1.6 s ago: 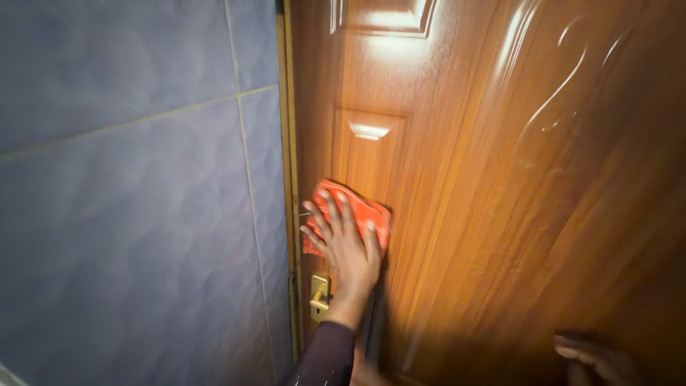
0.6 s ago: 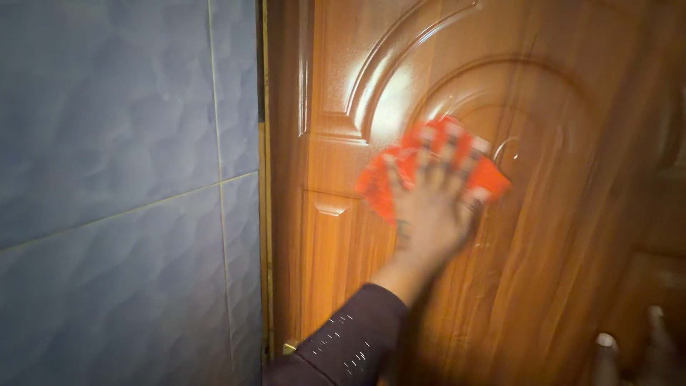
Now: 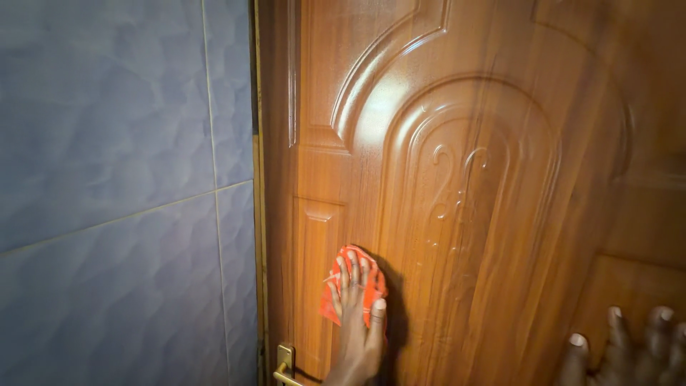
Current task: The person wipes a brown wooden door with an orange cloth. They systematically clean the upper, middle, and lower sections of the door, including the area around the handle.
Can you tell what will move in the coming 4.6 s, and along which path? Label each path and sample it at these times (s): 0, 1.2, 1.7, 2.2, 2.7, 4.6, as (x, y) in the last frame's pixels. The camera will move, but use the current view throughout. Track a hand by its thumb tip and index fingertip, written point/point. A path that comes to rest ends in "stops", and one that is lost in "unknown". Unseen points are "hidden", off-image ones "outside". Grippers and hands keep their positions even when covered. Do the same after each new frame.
orange checked cloth: (355, 286) outside outside outside outside (477, 230)
left hand: (381, 298)/(363, 261) outside/(388, 385) outside outside outside (516, 273)/(525, 225)
right hand: (579, 335)/(613, 323) (454, 356)/(438, 349) (452, 365)/(451, 355) outside outside (583, 318)/(596, 299)

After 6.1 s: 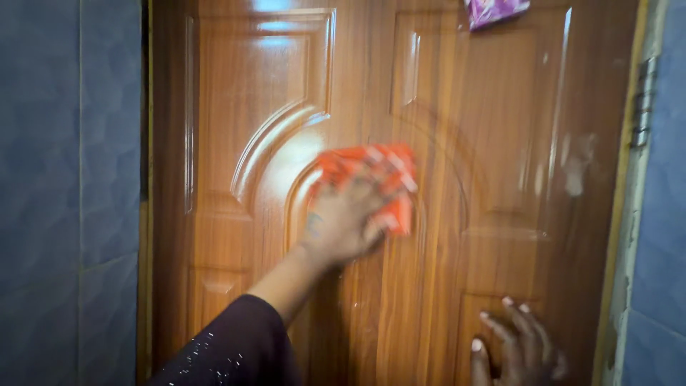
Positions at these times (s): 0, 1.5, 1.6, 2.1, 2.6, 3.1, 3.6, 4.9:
orange checked cloth: (367, 188) (489, 135) (432, 166) (385, 98) (335, 42) (327, 103) (345, 131) (209, 31)
left hand: (390, 223)/(401, 183) (251, 172)/(254, 140) (229, 167)/(223, 134) (204, 177)/(184, 141) (209, 186)/(190, 146) (204, 186)/(187, 146) (205, 185)/(184, 145) (119, 184)/(103, 146)
right hand: (477, 339)/(486, 318) (448, 126)/(482, 73) (395, 168)/(416, 113) (342, 104)/(345, 50) (288, 46)/outside (298, 115)/(285, 65) (315, 166)/(298, 114) (171, 47)/outside

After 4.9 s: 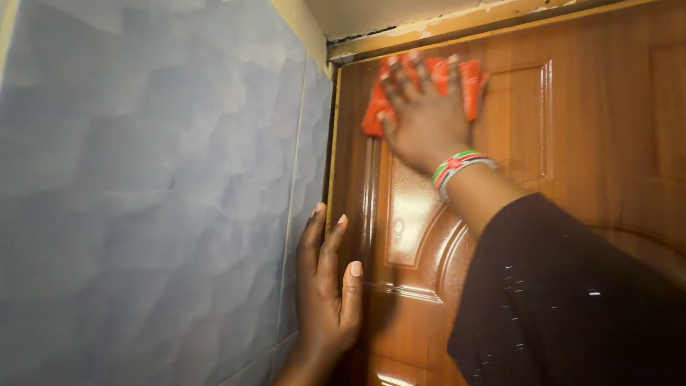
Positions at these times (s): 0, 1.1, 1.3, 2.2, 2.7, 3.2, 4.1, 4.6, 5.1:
orange checked cloth: (423, 98) (596, 139) (495, 243) (633, 312) outside outside (601, 101) outside outside
left hand: (354, 262)/(339, 219) (357, 287)/(351, 248) (361, 294)/(356, 257) (439, 381)/(439, 331) (531, 378)/(524, 315) (630, 297)/(606, 231) (615, 279)/(579, 219) (616, 282)/(579, 220) (619, 282)/(581, 222)
right hand: (383, 116)/(387, 71) (541, 155)/(551, 104) (454, 262)/(457, 211) (586, 339)/(564, 276) outside outside (565, 117)/(560, 71) (675, 80)/outside outside

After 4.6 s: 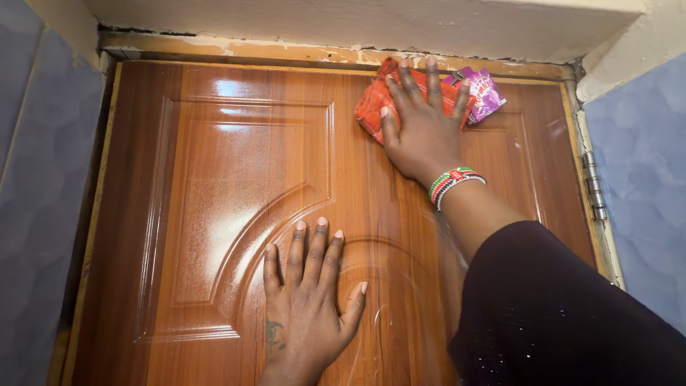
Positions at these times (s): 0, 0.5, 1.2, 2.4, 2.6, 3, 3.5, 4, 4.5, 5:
orange checked cloth: (414, 104) (452, 110) (542, 160) (580, 104) (589, 110) (601, 222) (495, 283) (388, 211) (552, 235) outside
purple air freshener box: (479, 94) (491, 75) (489, 105) (489, 105) (489, 105) (489, 105) (489, 105) (489, 105) (489, 105) hidden
left hand: (361, 284)/(332, 231) (362, 284)/(334, 232) (358, 283)/(332, 230) (372, 285)/(344, 235) (363, 292)/(337, 241) (376, 293)/(345, 239) (373, 295)/(347, 238) (378, 304)/(339, 240) (381, 309)/(350, 244) (364, 349)/(353, 289)
right hand: (387, 111)/(392, 78) (430, 122)/(440, 89) (517, 170)/(523, 132) (551, 101)/(579, 71) (558, 108)/(585, 78) (573, 230)/(594, 188) (465, 288)/(484, 236) (362, 229)/(355, 181) (529, 251)/(531, 202) outside/(576, 357)

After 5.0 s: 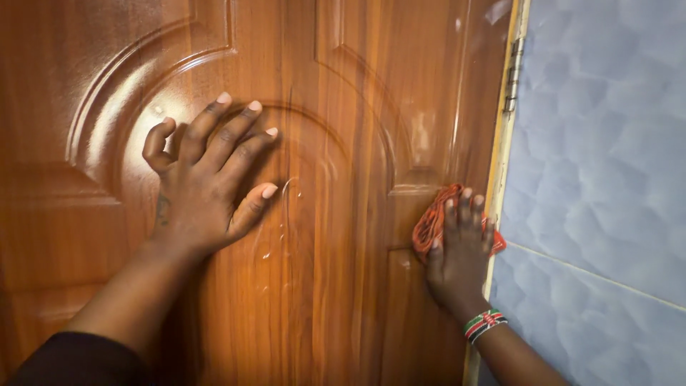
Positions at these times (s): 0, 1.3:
orange checked cloth: (456, 225) (77, 118)
left hand: (275, 182)/(266, 130) outside
right hand: (435, 239)/(449, 199) (6, 158)/outside

